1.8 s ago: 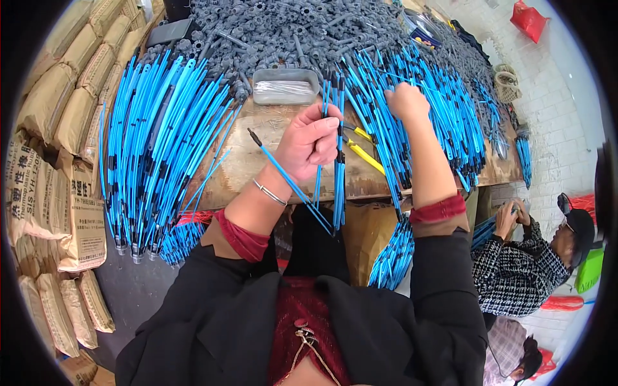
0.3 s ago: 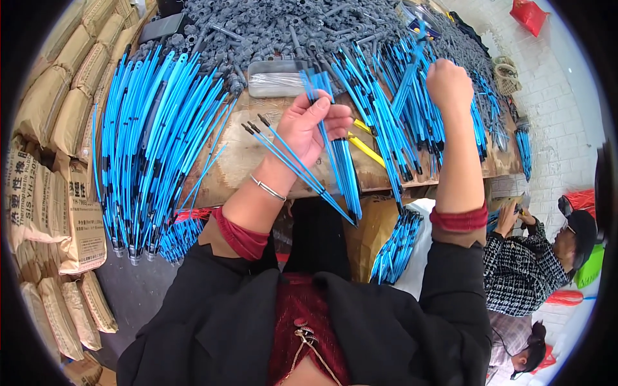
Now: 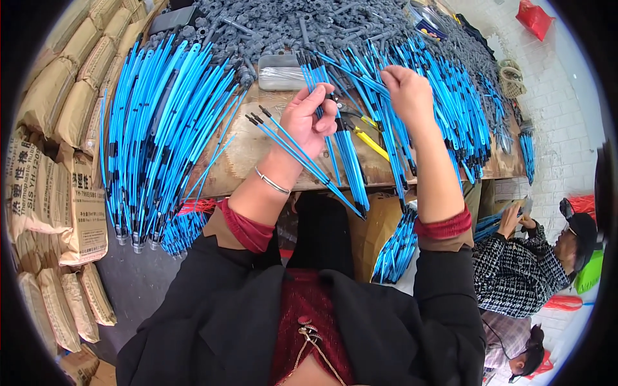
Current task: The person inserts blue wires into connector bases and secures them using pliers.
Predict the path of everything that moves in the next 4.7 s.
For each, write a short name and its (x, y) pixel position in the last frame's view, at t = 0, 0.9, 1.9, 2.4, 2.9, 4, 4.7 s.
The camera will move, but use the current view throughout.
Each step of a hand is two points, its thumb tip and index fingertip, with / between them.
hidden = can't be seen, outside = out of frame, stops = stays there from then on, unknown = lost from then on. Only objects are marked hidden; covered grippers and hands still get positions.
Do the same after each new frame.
bundle of blue ribs with black tips: (336, 143) (343, 144) (340, 153) (342, 152) (345, 156) (314, 168) (316, 164)
blue hinged rib with black joints: (372, 85) (379, 164) hidden hidden hidden hidden hidden
blue hinged rib with black joints: hidden hidden (376, 102) (451, 113) (361, 142) hidden hidden
blue hinged rib with black joints: hidden hidden hidden hidden hidden (402, 62) (366, 137)
left hand: (319, 87)/(327, 89) (329, 91)/(341, 91) (330, 98)/(334, 93) (337, 96)/(345, 94) (334, 112)/(348, 103) (302, 129)/(313, 121) (335, 132)/(329, 124)
right hand: (379, 76)/(381, 76) (384, 130)/(388, 130) (379, 120)/(383, 120) (444, 113)/(436, 113) (386, 155)/(384, 148) (409, 90)/(412, 91) (356, 158)/(355, 157)

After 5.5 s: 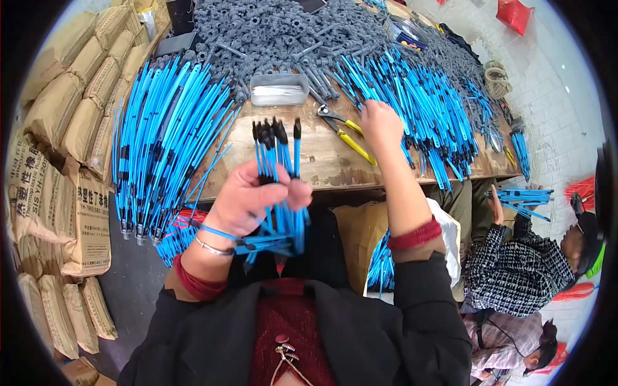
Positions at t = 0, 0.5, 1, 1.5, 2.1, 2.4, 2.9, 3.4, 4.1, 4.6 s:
bundle of blue ribs with black tips: (278, 198) (288, 165) (292, 167) (280, 238) (274, 212) (268, 187) (267, 204) (263, 219) (262, 193) (267, 185)
blue hinged rib with black joints: hidden (417, 88) (330, 150) (309, 220) hidden hidden hidden hidden hidden hidden
left hand: (285, 181)/(290, 169) (285, 133)/(292, 129) (288, 134)/(298, 129) (296, 216)/(300, 202) (284, 194)/(284, 178) (280, 188)/(284, 175) (281, 198)/(287, 188) (277, 210)/(284, 205) (274, 189)/(279, 181) (275, 189)/(280, 178)
right hand: (368, 110)/(373, 111) (419, 97)/(425, 100) (337, 159)/(335, 165) (332, 217)/(326, 211) (266, 303)/(242, 292) (289, 213)/(291, 183) (268, 180)/(268, 161) (272, 148)/(260, 127) (288, 75)/(289, 74) (241, 269)/(240, 270)

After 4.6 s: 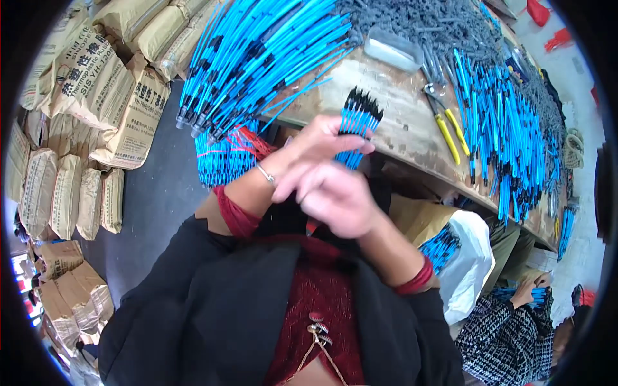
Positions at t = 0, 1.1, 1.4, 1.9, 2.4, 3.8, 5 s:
bundle of blue ribs with black tips: (355, 130) (353, 134) (354, 134) (354, 134) (353, 133) (350, 140) (347, 145)
thin metal wire: hidden (389, 121) (389, 122) (384, 124) (382, 121) (369, 139) (366, 140)
left hand: (362, 137)/(370, 128) (365, 141)/(372, 136) (365, 141)/(373, 134) (363, 143)/(372, 135) (362, 141)/(371, 133) (358, 147)/(370, 138) (356, 156)/(371, 150)
right hand: (305, 198)/(302, 199) (401, 133)/(397, 120) (402, 132)/(398, 119) (398, 127)/(391, 112) (402, 118)/(394, 105) (391, 111)/(383, 102) (393, 43)/(395, 43)

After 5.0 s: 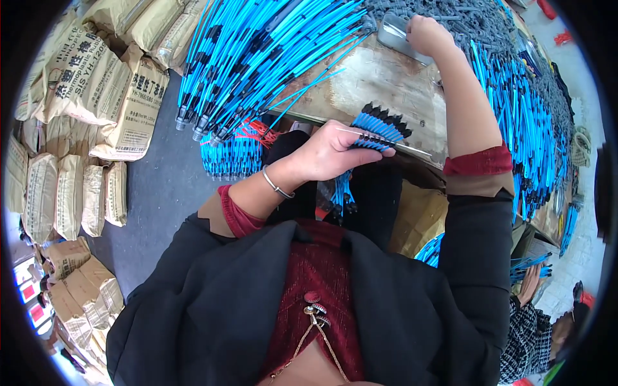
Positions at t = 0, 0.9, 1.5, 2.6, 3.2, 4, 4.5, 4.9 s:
bundle of blue ribs with black tips: (365, 145) (375, 143) hidden (379, 144) (379, 140) (376, 146) stops
thin metal wire: (385, 141) (392, 131) (391, 129) (391, 132) (391, 130) (383, 132) stops
right hand: (410, 32)/(412, 31) (444, 153)/(449, 147) (441, 149)/(446, 142) (438, 148)/(444, 137) (435, 142)/(433, 124) (433, 140)/(430, 127) (431, 144)/(427, 127) (421, 149)/(421, 131)

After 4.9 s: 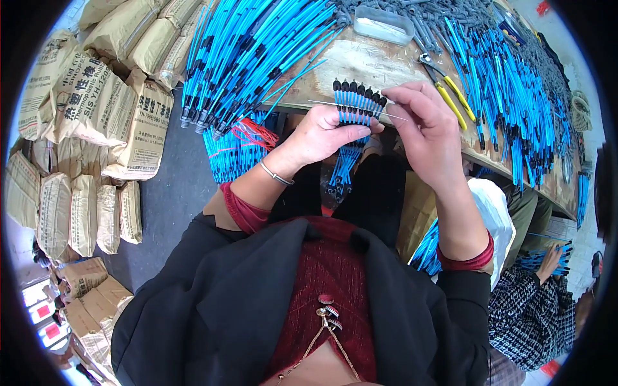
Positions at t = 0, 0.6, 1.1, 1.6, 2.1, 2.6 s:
bundle of blue ribs with black tips: (354, 121) (354, 124) (355, 124) (359, 127) (360, 126) (358, 85)
right hand: (395, 111)/(389, 93) (390, 112)/(381, 94) (379, 113)/(371, 90) (381, 116)/(377, 96) (414, 106)/(413, 92) (479, 103)/(478, 81)

